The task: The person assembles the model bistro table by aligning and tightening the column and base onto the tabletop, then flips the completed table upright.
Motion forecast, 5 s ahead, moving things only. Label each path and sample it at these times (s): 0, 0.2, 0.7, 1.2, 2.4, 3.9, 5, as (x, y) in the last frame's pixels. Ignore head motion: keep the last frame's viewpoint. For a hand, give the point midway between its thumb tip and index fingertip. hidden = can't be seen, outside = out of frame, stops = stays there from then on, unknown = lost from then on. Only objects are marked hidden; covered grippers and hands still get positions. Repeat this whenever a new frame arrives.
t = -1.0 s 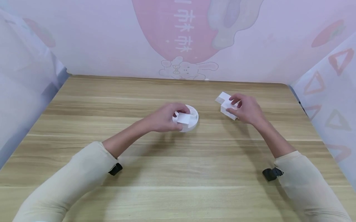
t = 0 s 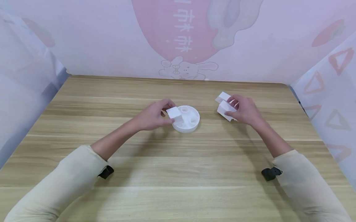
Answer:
white square leg with threaded tip: (226, 110) (221, 108) (209, 108) (197, 112) (194, 117) (190, 122) (185, 118)
right hand: (220, 108) (214, 105) (205, 102) (194, 108) (191, 115) (184, 119) (179, 114)

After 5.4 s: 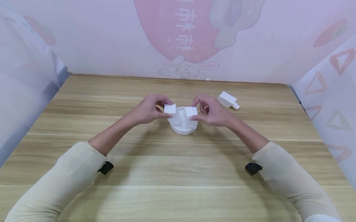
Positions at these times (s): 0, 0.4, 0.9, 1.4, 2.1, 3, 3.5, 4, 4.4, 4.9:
right hand: (185, 114) (187, 114) (188, 113) (192, 116) (190, 120) stops

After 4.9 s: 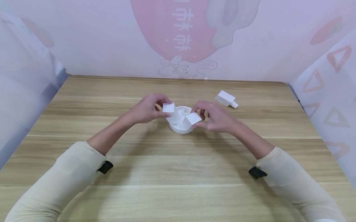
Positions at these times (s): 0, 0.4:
left hand: (164, 111) (171, 110)
right hand: (187, 121) (207, 104)

